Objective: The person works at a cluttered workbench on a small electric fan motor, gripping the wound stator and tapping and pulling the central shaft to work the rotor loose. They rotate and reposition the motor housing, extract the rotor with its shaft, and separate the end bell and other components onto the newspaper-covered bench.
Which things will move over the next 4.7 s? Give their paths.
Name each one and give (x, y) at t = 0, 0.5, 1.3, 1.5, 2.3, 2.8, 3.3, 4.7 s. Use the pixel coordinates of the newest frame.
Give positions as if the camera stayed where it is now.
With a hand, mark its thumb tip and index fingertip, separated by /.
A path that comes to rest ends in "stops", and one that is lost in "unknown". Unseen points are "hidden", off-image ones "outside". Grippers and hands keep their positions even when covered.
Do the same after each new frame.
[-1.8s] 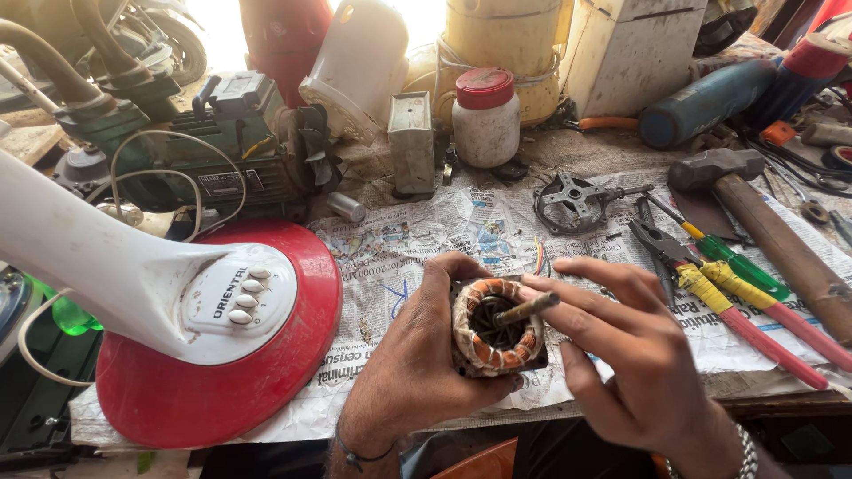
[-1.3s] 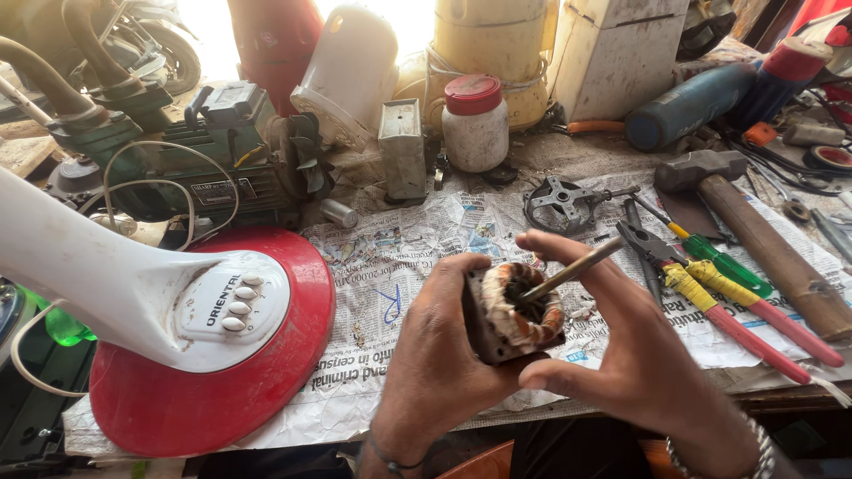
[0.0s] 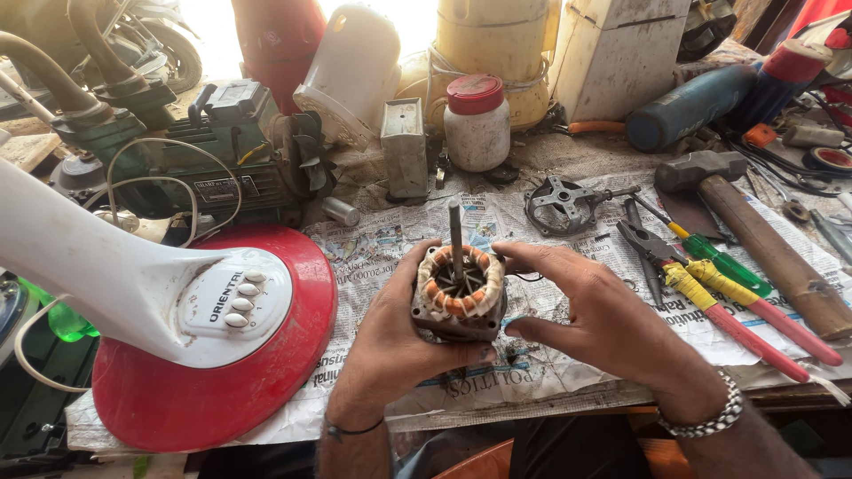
small fan motor with copper windings and shaft: (459, 290) (466, 296) (472, 301) (473, 301) (500, 311) (514, 327) (491, 320) (492, 323)
left hand: (492, 359)/(455, 252) (515, 368)/(461, 241) (526, 361)/(478, 254) (525, 361)/(478, 256) (560, 377)/(489, 261) (554, 374)/(512, 273) (530, 354)/(488, 268) (530, 359)/(486, 271)
right hand: (512, 334)/(502, 244) (506, 293)/(491, 233) (480, 266)/(474, 247) (484, 266)/(475, 249) (529, 307)/(522, 273) (552, 345)/(551, 314) (518, 341)/(522, 313) (516, 350)/(521, 315)

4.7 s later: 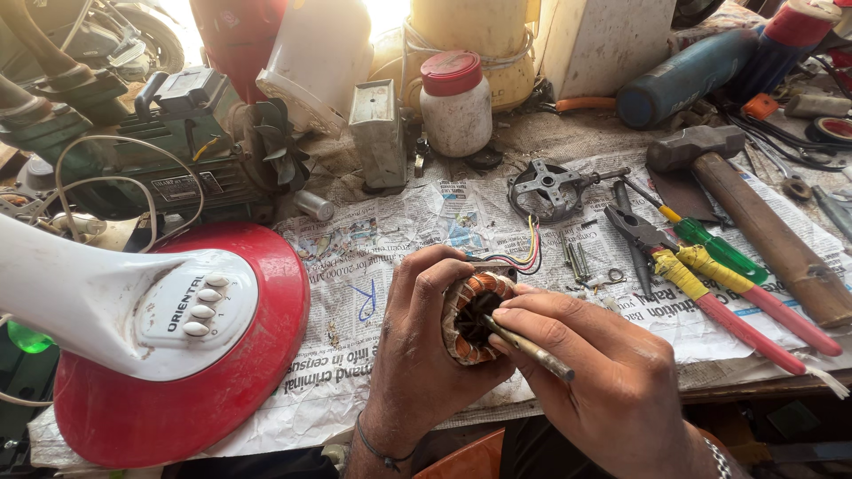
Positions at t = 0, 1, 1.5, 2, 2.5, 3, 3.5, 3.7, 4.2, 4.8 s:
small fan motor with copper windings and shaft: (477, 317) (470, 317) (459, 310) (460, 306) (459, 311) (465, 314) (451, 310) (451, 306) (463, 317) (463, 321)
left hand: (518, 351)/(469, 263) (522, 359)/(463, 264) (508, 346)/(447, 255) (521, 347)/(444, 250) (503, 356)/(454, 249) (512, 349)/(459, 252) (501, 354)/(444, 253) (501, 351)/(441, 255) (497, 347)/(449, 263) (496, 352)/(448, 268)
right hand: (501, 344)/(505, 308) (510, 361)/(510, 324) (516, 350)/(485, 316) (502, 354)/(485, 311) (498, 340)/(482, 314) (494, 347)/(485, 320) (487, 346)/(497, 289) (488, 341)/(500, 285) (511, 343)/(493, 315) (511, 337)/(497, 319)

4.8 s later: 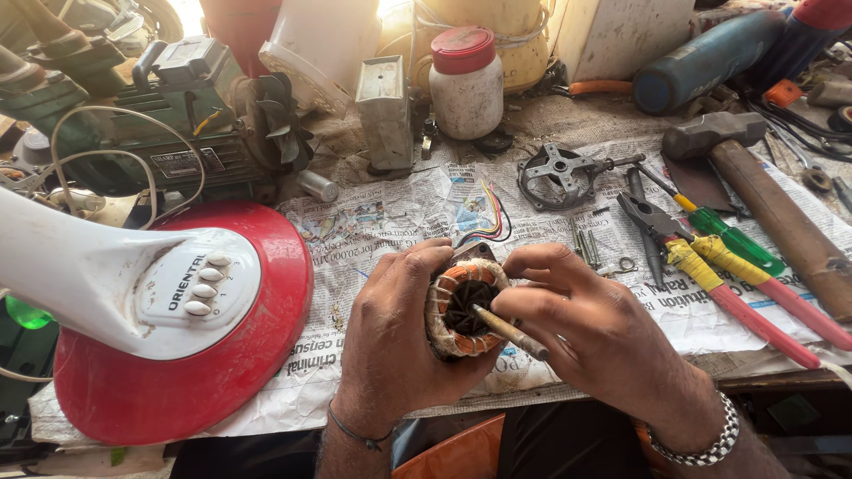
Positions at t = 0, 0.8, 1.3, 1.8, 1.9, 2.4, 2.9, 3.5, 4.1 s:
small fan motor with copper windings and shaft: (467, 307) (473, 309) (464, 305) (474, 307) (472, 306) (468, 287) stops
left hand: (500, 339)/(454, 254) (497, 343)/(457, 257) (491, 340)/(448, 254) (491, 350)/(451, 257) (489, 350)/(449, 256) (498, 330)/(447, 227) (501, 318)/(449, 218) (495, 323)/(441, 228) (498, 322)/(442, 229)
right hand: (515, 325)/(502, 307) (532, 347)/(489, 323) (521, 353)/(495, 317) (476, 378)/(480, 333) (481, 368)/(482, 325) (485, 337)/(487, 300) (477, 352)/(491, 292) stops

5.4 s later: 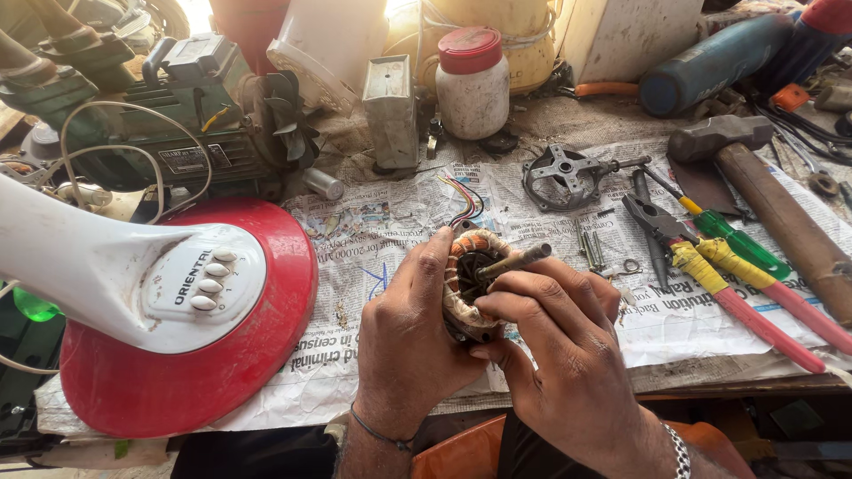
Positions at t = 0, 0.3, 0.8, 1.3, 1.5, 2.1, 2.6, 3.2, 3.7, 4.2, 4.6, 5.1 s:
small fan motor with copper windings and shaft: (477, 282) (471, 279) (480, 284) (472, 284) (479, 284) (480, 283) (487, 290) (490, 288) (493, 290) (491, 288) (485, 285) (495, 296)
left hand: (493, 319)/(448, 228) (488, 317)/(442, 224) (498, 321)/(449, 227) (491, 321)/(446, 226) (493, 324)/(451, 227) (495, 323)/(451, 225) (496, 338)/(460, 232) (500, 332)/(460, 227) (504, 341)/(462, 230) (499, 334)/(463, 226) (500, 326)/(464, 222) (506, 331)/(481, 229)
right hand: (487, 339)/(488, 302) (483, 341)/(480, 299) (476, 356)/(489, 306) (477, 350)/(487, 305) (473, 356)/(485, 303) (488, 347)/(501, 295) (480, 359)/(490, 311) (492, 356)/(497, 303) (499, 355)/(499, 303) (507, 361)/(497, 299) (492, 358)/(498, 302) (533, 338)/(530, 284)

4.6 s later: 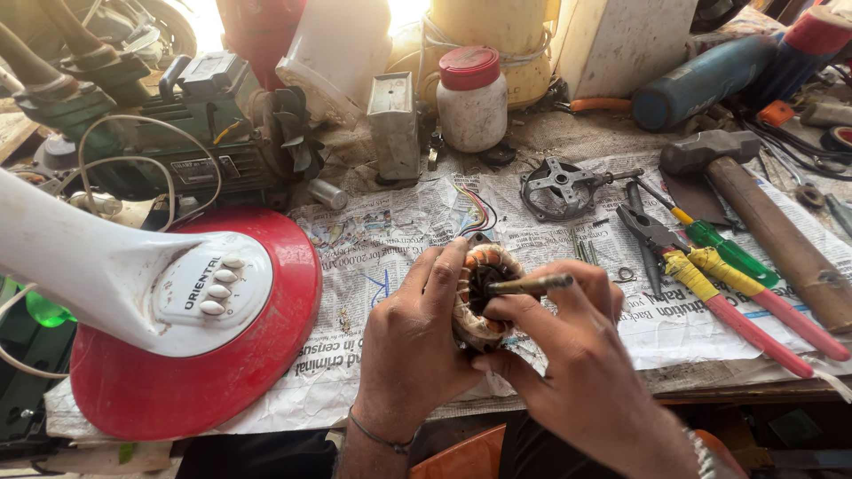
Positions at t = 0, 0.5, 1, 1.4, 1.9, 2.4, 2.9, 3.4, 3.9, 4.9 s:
small fan motor with copper windings and shaft: (485, 293) (494, 304) (484, 297) (475, 285) (485, 278) (489, 276) (491, 274) (483, 274) stops
left hand: (499, 334)/(464, 231) (505, 339)/(480, 238) (486, 344)/(476, 239) (504, 328)/(446, 236) (522, 317)/(460, 224) (527, 319)/(465, 226) (530, 316)/(471, 228) (519, 318)/(460, 223) (524, 316)/(464, 228) (527, 318)/(463, 229)
right hand: (491, 366)/(497, 310) (532, 346)/(528, 292) (513, 331)/(508, 297) (500, 325)/(490, 281) (519, 338)/(485, 277) (539, 324)/(503, 280) (540, 320)/(501, 288) (534, 307)/(491, 281) (532, 323)/(493, 295) (533, 318)/(485, 294)

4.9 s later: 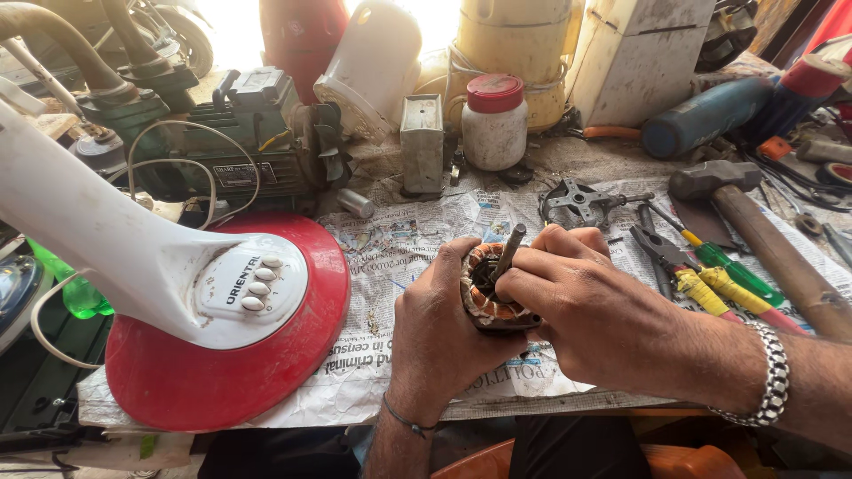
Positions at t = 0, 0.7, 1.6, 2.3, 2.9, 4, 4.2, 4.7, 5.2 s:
small fan motor with copper windings and shaft: (498, 285) (502, 287) (496, 289) (500, 293) (494, 292) (495, 296) (495, 295) (509, 303) (536, 331)
left hand: (540, 331)/(481, 243) (542, 332)/(482, 244) (536, 334)/(478, 241) (538, 338)/(483, 246) (532, 336)/(479, 244) (537, 342)/(478, 246) (534, 342)/(478, 247) (526, 348)/(494, 249) (542, 369)/(523, 249)
right hand: (545, 332)/(500, 306) (554, 324)/(510, 308) (534, 345)/(507, 295) (529, 356)/(498, 308) (533, 350)/(510, 305) (522, 353)/(493, 311) (519, 350)/(493, 319) (550, 357)/(526, 255) (558, 364)/(564, 266)

